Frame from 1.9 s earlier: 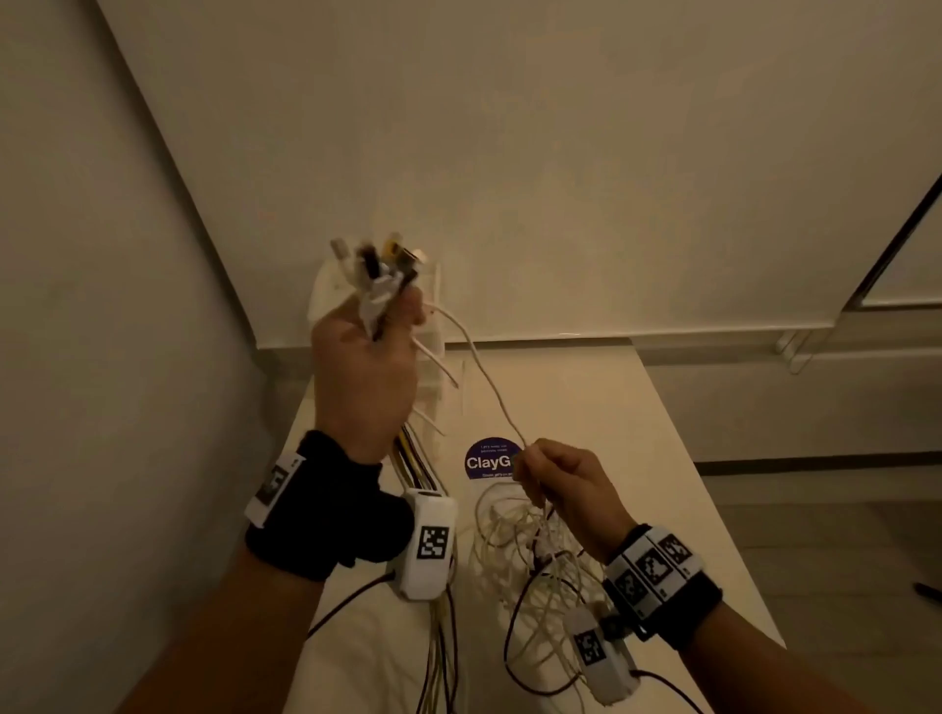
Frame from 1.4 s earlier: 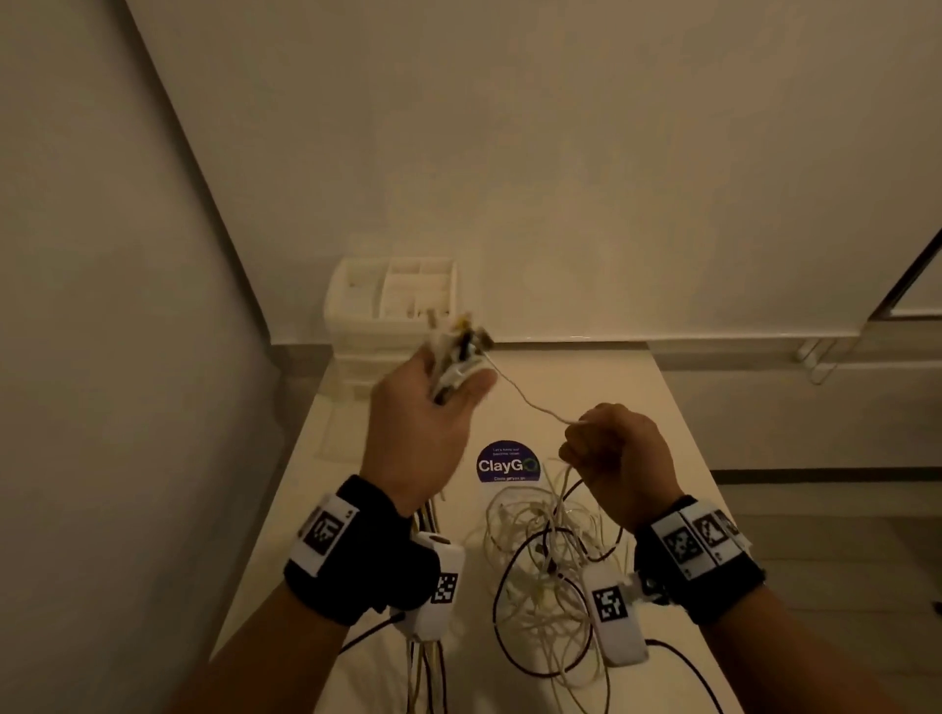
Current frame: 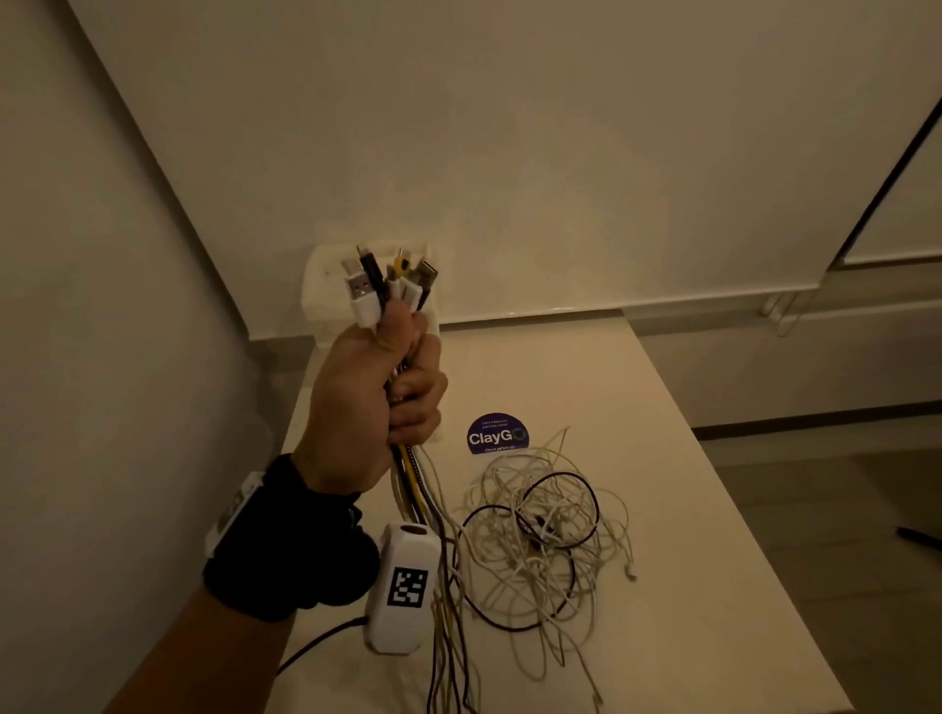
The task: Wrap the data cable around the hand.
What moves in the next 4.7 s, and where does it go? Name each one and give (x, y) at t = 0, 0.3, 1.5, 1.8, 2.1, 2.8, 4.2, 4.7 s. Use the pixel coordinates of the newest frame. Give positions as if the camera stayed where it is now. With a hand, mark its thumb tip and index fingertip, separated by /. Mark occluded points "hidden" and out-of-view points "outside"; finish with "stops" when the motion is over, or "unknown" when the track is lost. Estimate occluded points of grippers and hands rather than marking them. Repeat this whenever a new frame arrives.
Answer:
bundle of data cables: hidden hidden (484, 529) (550, 556) (584, 520) (589, 490) (478, 485) (468, 492)
white data cable: hidden hidden hidden hidden (621, 538) (597, 493) (595, 472) (608, 504)

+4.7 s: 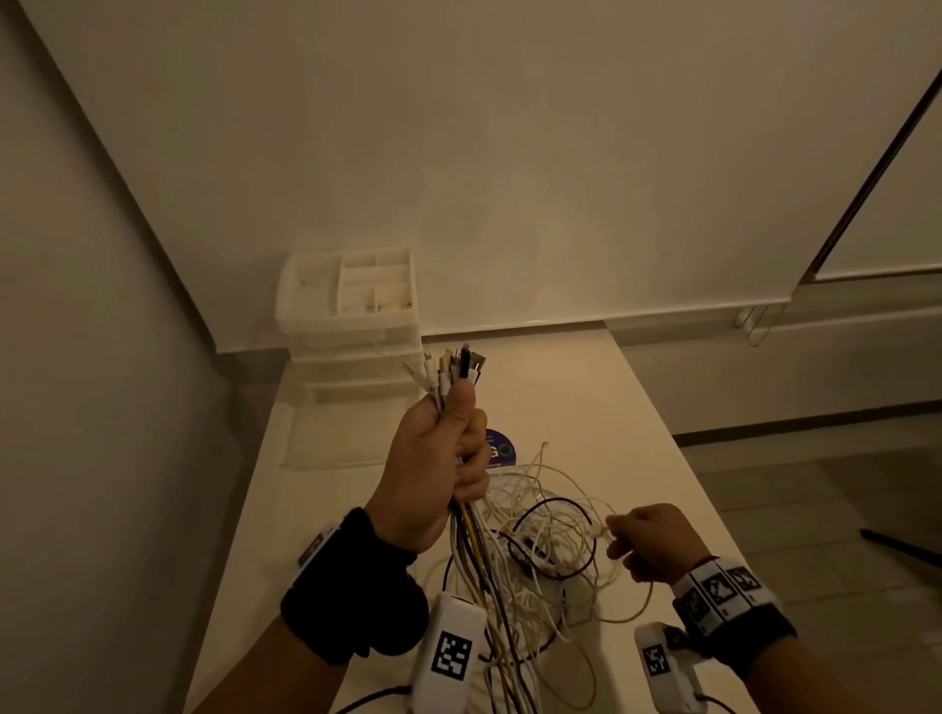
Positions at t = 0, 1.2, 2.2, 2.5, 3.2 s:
bundle of data cables: (469, 533) (431, 426) (459, 421) (490, 498) (469, 449)
white data cable: (603, 527) (507, 437) (530, 390) (593, 448) (566, 401)
left hand: (467, 382)/(462, 429) (341, 242)/(396, 284) (424, 256)/(447, 290) (520, 349)/(525, 344) (440, 263)/(453, 291)
right hand: (610, 522)/(612, 544) (562, 490)/(575, 527) (591, 461)/(600, 505) (591, 434)/(635, 461) (606, 444)/(639, 491)

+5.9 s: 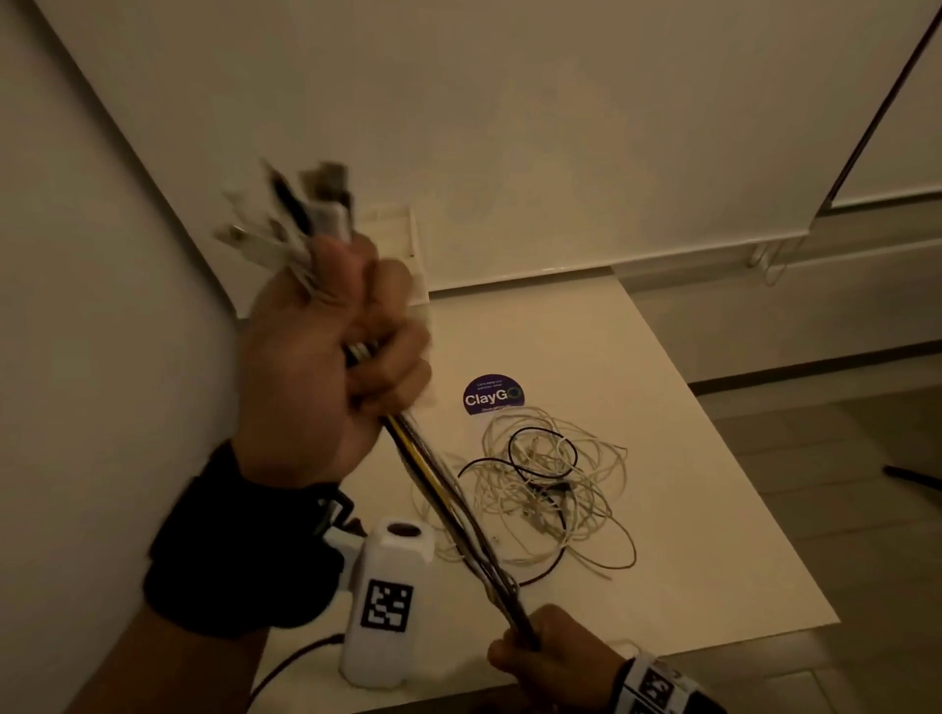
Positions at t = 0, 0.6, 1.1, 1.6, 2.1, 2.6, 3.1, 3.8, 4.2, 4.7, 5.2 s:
bundle of data cables: (422, 464) hidden hidden (359, 476) (438, 448) (514, 392) (546, 338) (555, 410) (480, 355) (507, 394) (394, 372)
white data cable: hidden hidden hidden hidden (555, 404) (543, 334) (558, 306) (613, 351) (542, 281) (560, 295) (477, 331)

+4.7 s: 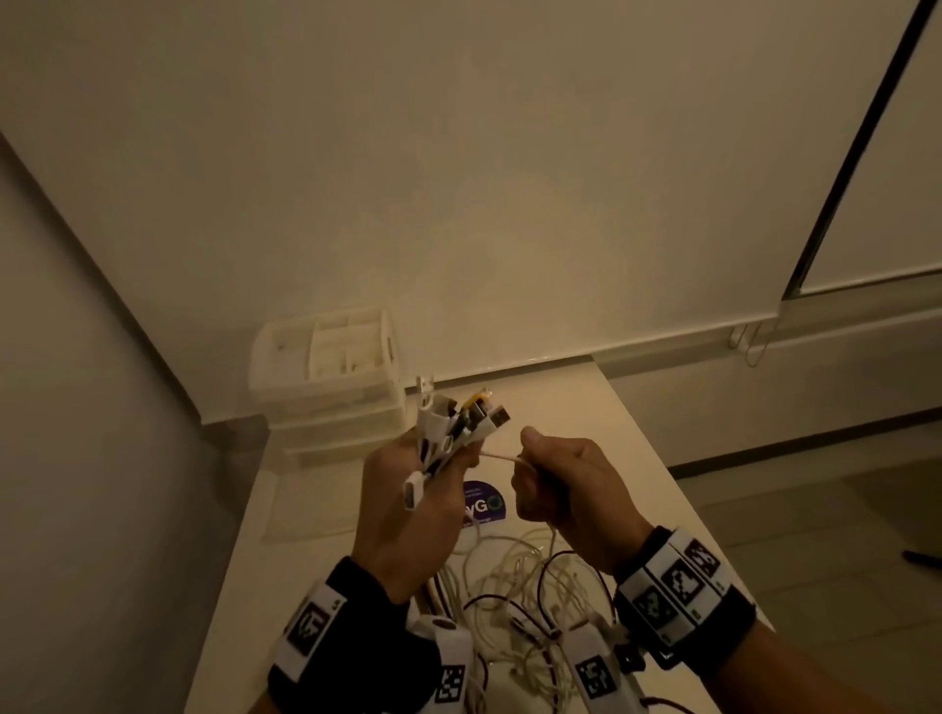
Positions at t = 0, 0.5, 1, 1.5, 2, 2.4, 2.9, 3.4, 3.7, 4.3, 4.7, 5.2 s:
bundle of data cables: (440, 592) (306, 568) (386, 690) outside outside outside outside outside outside (401, 630) (466, 587) (394, 576)
white data cable: (503, 458) (415, 495) (499, 511) hidden hidden hidden hidden hidden hidden hidden hidden hidden
white data cable: hidden hidden hidden hidden hidden hidden hidden hidden hidden (515, 528) (464, 521) (450, 553)
left hand: (471, 432)/(478, 465) (289, 379)/(300, 384) (454, 518)/(464, 554) (389, 598)/(368, 617) (545, 636)/(481, 692) (371, 550)/(295, 673) unknown
right hand: (520, 433)/(538, 492) (520, 496)/(568, 534) (513, 502)/(537, 565) unknown

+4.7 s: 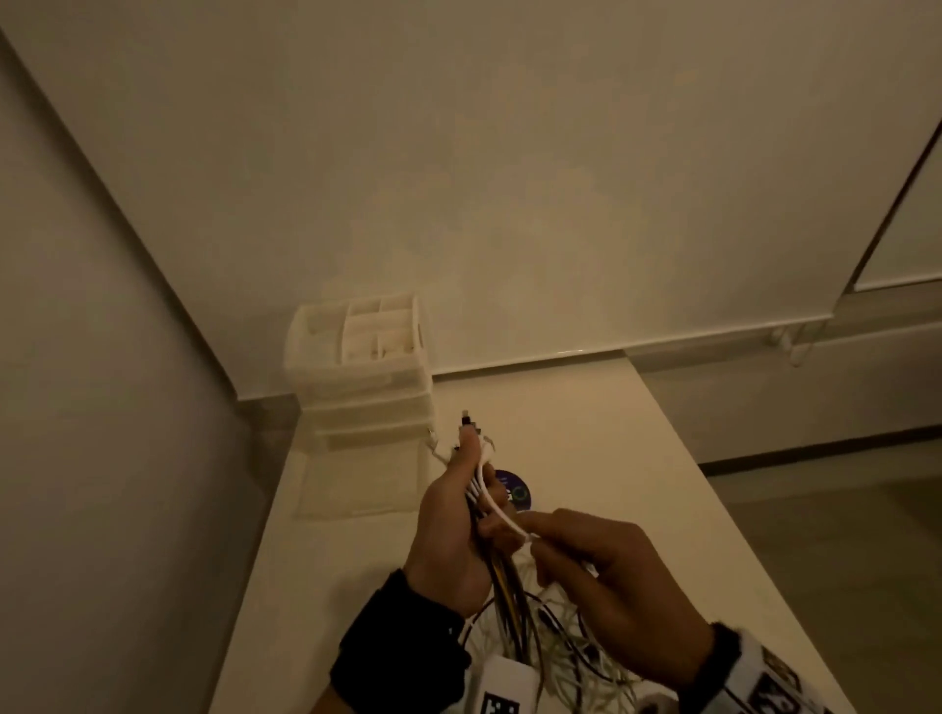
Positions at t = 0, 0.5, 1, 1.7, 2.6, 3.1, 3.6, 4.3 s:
bundle of data cables: (503, 581) (433, 567) (442, 643) (421, 565) (452, 578) (387, 634) outside outside
white data cable: (503, 515) (488, 547) (542, 532) (530, 479) (556, 454) (563, 630) outside hidden
left hand: (476, 431)/(495, 480) (402, 412)/(426, 464) (531, 489)/(515, 506) (412, 399)/(402, 437) (447, 392)/(444, 434) (408, 450)/(406, 494) (430, 593)/(359, 657) (436, 655)/outside
right hand: (533, 537)/(497, 524) (538, 581)/(519, 604) (541, 487)/(587, 537) (620, 525)/(640, 573) (628, 492)/(627, 534) unknown

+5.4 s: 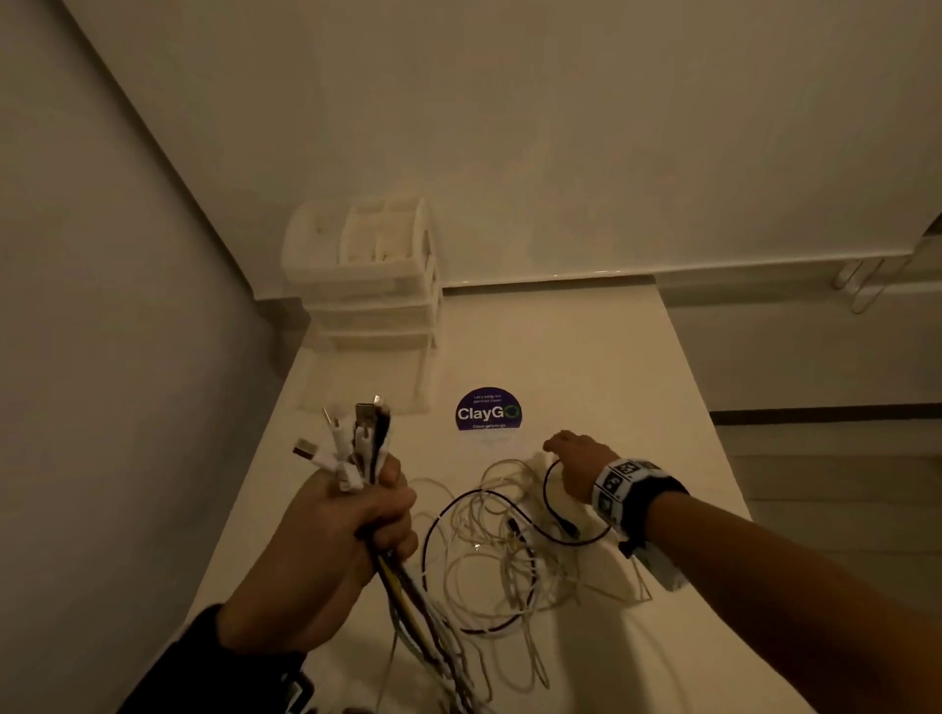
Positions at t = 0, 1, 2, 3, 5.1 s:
bundle of data cables: (400, 589) (413, 554) (213, 559) (265, 480) hidden
black data cable: (556, 523) (445, 463) (393, 557) (424, 384) hidden
left hand: (412, 512)/(388, 498) (412, 391)/(422, 439) (258, 412)/(245, 435) (269, 309)/(252, 354) unknown
right hand: (569, 469)/(546, 446) (438, 508)/(404, 449) (477, 572)/(507, 629) (496, 435)/(528, 482) unknown

